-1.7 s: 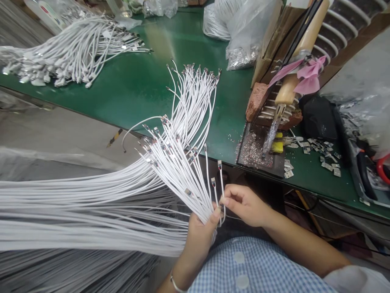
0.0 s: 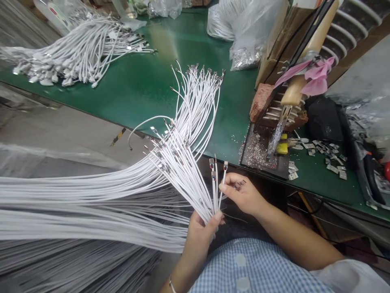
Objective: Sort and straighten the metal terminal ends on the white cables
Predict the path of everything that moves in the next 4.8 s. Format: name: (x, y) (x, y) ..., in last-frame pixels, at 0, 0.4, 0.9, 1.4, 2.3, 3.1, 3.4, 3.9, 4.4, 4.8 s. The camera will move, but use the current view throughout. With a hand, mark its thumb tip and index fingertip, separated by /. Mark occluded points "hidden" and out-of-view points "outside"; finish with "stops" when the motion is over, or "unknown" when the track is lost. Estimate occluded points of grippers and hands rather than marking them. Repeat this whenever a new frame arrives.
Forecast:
bundle of white cables with metal terminals: (188, 179) (189, 180) (189, 179) (189, 179) (189, 177) (199, 170) (203, 163) (208, 156) stops
left hand: (220, 212)/(216, 210) (222, 215)/(218, 212) (223, 215)/(219, 211) (223, 215)/(220, 211) (223, 207)/(219, 193) (232, 195)/(227, 203) (238, 187)/(231, 194) (240, 177)/(233, 186) (243, 176)/(233, 183) (242, 176)/(233, 183)
right hand: (219, 186)/(225, 192) (217, 184)/(221, 189) (219, 185)/(224, 190) (219, 185)/(223, 190) (219, 200)/(218, 209) unknown

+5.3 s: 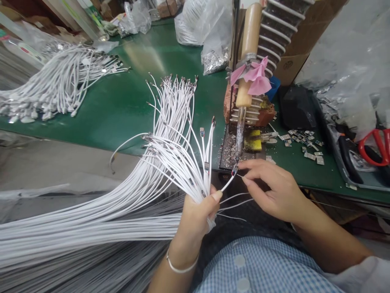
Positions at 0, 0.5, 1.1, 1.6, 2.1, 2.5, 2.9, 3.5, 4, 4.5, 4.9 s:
bundle of white cables with metal terminals: (185, 173) (188, 189) (184, 192) (184, 189) (186, 189) (187, 190) (187, 188) (188, 188) (186, 187) (125, 201) (170, 199)
left hand: (221, 191)/(214, 200) (223, 218)/(219, 220) (218, 220)/(216, 229) (215, 217)/(216, 221) (217, 233)/(212, 212) (216, 224)/(211, 210) (218, 222)/(213, 211) (219, 222)/(212, 210) (216, 225)/(210, 211) (171, 240)/(174, 230) (193, 215)/(202, 215)
right hand: (248, 181)/(246, 185) (231, 206)/(227, 207) (221, 208)/(220, 211) (222, 224)/(230, 236) (216, 228)/(212, 228) (225, 219)/(222, 221) (224, 213)/(221, 215) (218, 221)/(219, 222) (222, 222)/(221, 222) (233, 214)/(231, 214) (239, 202)/(240, 207)

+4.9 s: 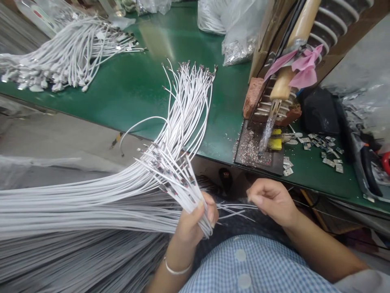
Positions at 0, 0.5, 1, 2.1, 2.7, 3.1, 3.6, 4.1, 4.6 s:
bundle of white cables with metal terminals: (182, 186) (204, 200) (203, 196) (200, 195) (200, 192) (207, 195) (203, 193) (210, 196) (202, 192)
left hand: (204, 204)/(212, 205) (228, 223)/(233, 223) (224, 215)/(228, 214) (228, 213)/(227, 206) (228, 211)/(229, 206) (234, 216)/(234, 211) (230, 211)/(230, 204) (233, 219)/(236, 217) (225, 211)/(228, 207)
right hand: (252, 197)/(250, 203) (223, 191)/(229, 194) (226, 192)/(232, 200) (225, 207)/(236, 208) (228, 200)/(237, 206) (227, 196)/(230, 198) (224, 198)/(234, 203) (223, 178)/(225, 186) (223, 195)/(234, 201)

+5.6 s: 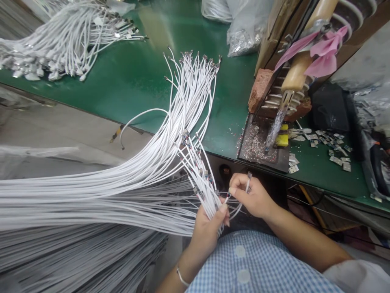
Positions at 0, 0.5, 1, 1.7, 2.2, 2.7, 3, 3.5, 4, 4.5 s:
bundle of white cables with metal terminals: (204, 187) (207, 188) (195, 185) (193, 183) (200, 184) (202, 184) (200, 183) (198, 183) (193, 180) (195, 181)
left hand: (224, 206)/(224, 203) (226, 206)/(227, 207) (216, 200)/(217, 200) (215, 198)/(217, 200) (222, 203)/(224, 207) (222, 203)/(224, 208) (221, 201)/(223, 204) (219, 200)/(221, 203) (204, 189)/(210, 196) (206, 190)/(213, 193)
right hand: (229, 189)/(235, 195) (221, 186)/(226, 191) (229, 214)/(236, 217) (226, 216)/(228, 212) (220, 199)/(230, 202) (221, 195)/(225, 199) (225, 191)/(229, 195) (230, 188)/(231, 196) (241, 188)/(238, 184) (226, 207)/(216, 202)

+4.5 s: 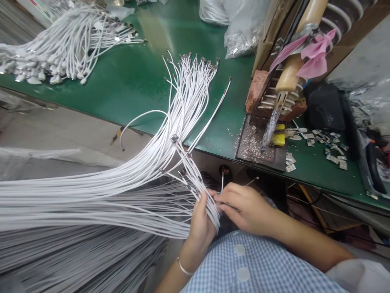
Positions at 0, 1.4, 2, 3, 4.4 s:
bundle of white cables with metal terminals: (195, 181) (203, 184) (200, 184) (193, 184) (206, 187)
left hand: (206, 190)/(212, 193) (217, 195)/(222, 197) (218, 200)/(219, 204) (214, 198)/(215, 201) (222, 203)/(223, 201)
right hand: (225, 206)/(215, 202) (225, 208)/(229, 209) (227, 188)/(230, 193) (226, 207)/(228, 214) (226, 184)/(226, 196)

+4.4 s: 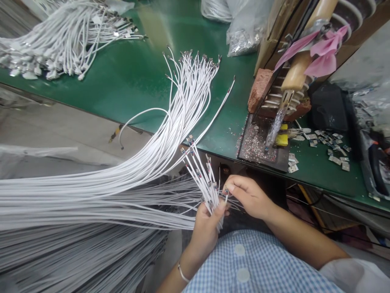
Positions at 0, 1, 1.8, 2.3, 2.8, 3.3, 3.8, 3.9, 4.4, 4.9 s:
bundle of white cables with metal terminals: (207, 187) (210, 187) (209, 191) (211, 189) (214, 191) (205, 183) (200, 182) (200, 182) (208, 182) (210, 182)
left hand: (223, 203)/(223, 201) (222, 203)/(224, 197) (225, 208)/(224, 206) (225, 208)/(226, 207) (224, 207)/(228, 207) (218, 198)/(220, 203) (220, 196)/(219, 199) (222, 199)/(221, 202) (233, 201)/(230, 206) (234, 200)/(234, 205)
right hand: (226, 184)/(226, 197) (224, 192)/(230, 200) (227, 189)/(235, 195) (226, 183)/(233, 192) (223, 189)/(231, 194) (227, 205)/(229, 199) (319, 227)/(303, 222) (306, 239)/(289, 236) (260, 206)/(255, 207) (260, 198)/(263, 205)

